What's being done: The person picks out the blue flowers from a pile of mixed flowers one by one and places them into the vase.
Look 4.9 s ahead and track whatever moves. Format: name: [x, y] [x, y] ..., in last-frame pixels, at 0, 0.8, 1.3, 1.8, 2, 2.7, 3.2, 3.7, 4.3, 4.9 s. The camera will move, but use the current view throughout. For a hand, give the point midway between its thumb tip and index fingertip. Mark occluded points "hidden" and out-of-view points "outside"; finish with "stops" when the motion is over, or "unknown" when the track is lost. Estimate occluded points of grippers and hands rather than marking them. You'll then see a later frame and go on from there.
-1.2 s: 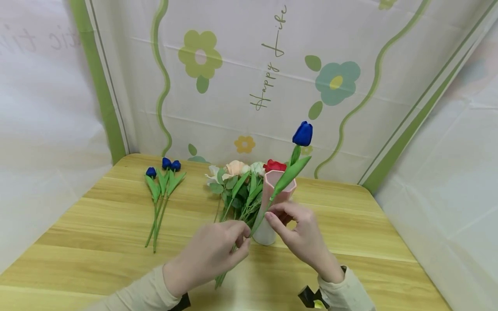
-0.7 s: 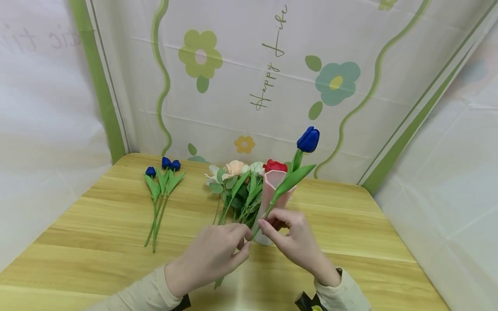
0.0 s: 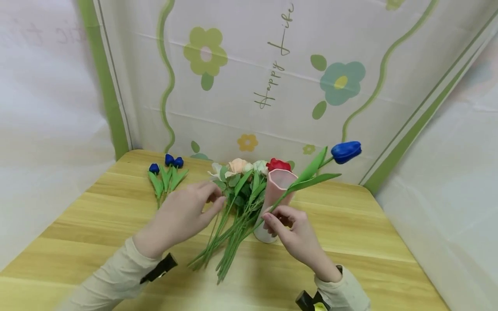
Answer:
blue tulip: [293, 187] [335, 156] [356, 163] [362, 166] [359, 165] [315, 147] [305, 149] [284, 172] stops
left hand: [222, 203] [211, 201] [213, 210] [212, 224] [212, 225] [210, 229] [209, 231] [206, 230] [160, 193] [150, 200]
right hand: [264, 222] [292, 176] [314, 168] [323, 170] [319, 172] [299, 179] [295, 180] [297, 181] [286, 187] [285, 186]

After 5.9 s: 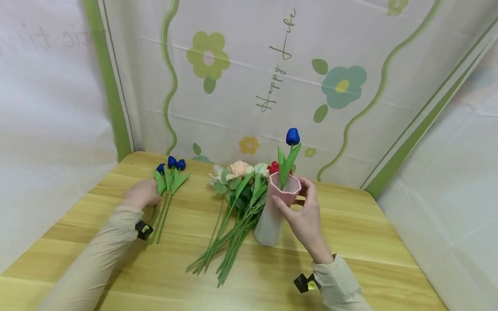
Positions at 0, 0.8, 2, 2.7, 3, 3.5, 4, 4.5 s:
blue tulip: [160, 192] [175, 167] [207, 158] [236, 185] [250, 193] [255, 203] [251, 202] [248, 197]
left hand: [152, 200] [168, 182] [207, 178] [236, 203] [246, 214] [252, 223] [249, 221] [248, 217]
right hand: [286, 189] [286, 190] [289, 193] [275, 207] [261, 217] [250, 227] [246, 234] [246, 231]

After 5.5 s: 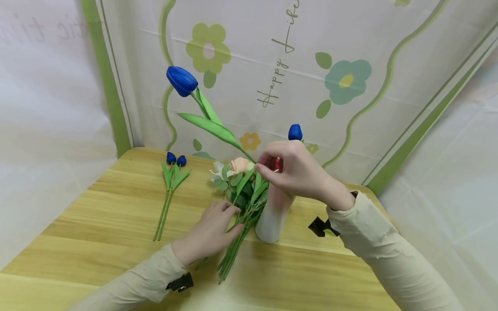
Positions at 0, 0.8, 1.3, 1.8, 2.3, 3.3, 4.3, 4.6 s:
blue tulip: [233, 142] [243, 135] [248, 141] [262, 139] [273, 145] [285, 168] [278, 176] [278, 176]
left hand: [241, 221] [242, 226] [241, 230] [241, 233] [241, 234] [241, 236] [192, 194] [168, 192]
right hand: [259, 170] [265, 160] [269, 167] [277, 168] [283, 174] [292, 179] [289, 184] [289, 184]

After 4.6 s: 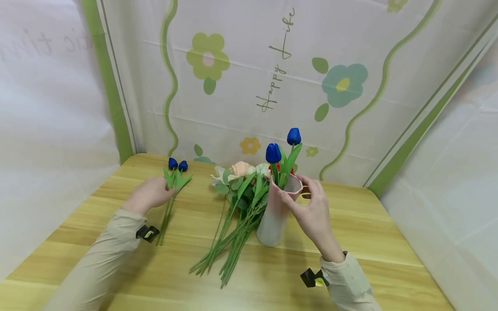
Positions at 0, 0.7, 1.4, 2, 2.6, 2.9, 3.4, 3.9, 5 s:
blue tulip: [177, 187] [177, 187] [173, 192] [172, 192] [177, 193] [181, 194] [197, 186] [207, 172] [213, 167]
left hand: [170, 196] [165, 206] [166, 207] [166, 205] [170, 204] [174, 201] [185, 198] [198, 187] [226, 193]
right hand: [288, 186] [289, 186] [289, 187] [289, 186] [289, 186] [289, 186] [289, 186] [289, 187] [291, 198]

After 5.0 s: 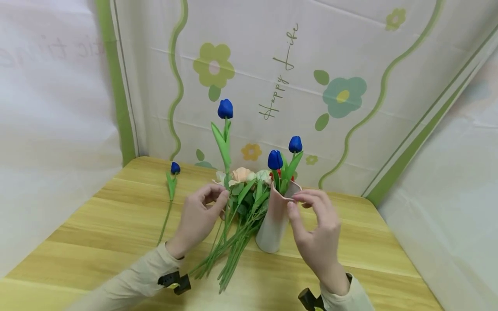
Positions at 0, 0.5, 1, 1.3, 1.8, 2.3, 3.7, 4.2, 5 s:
blue tulip: [227, 167] [243, 180] [246, 186] [245, 185] [237, 185] [229, 179] [220, 177] [237, 172] [271, 171]
left hand: [228, 195] [243, 213] [247, 218] [246, 217] [242, 212] [239, 217] [241, 220] [242, 222] [244, 224]
right hand: [292, 202] [253, 220] [245, 216] [244, 211] [245, 208] [245, 199] [248, 182] [256, 181] [280, 185]

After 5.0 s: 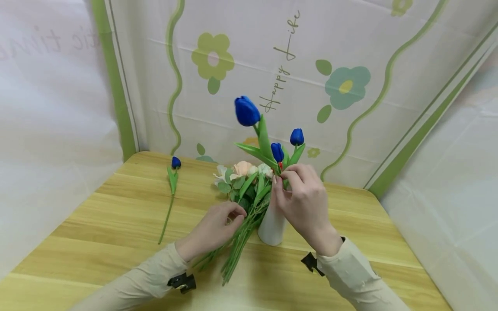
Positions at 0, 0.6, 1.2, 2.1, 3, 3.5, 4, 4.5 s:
blue tulip: [272, 165] [290, 166] [284, 181] stops
left hand: [245, 219] [245, 220] [244, 226] [176, 194] [169, 203] [169, 209] stops
right hand: [282, 179] [293, 187] stops

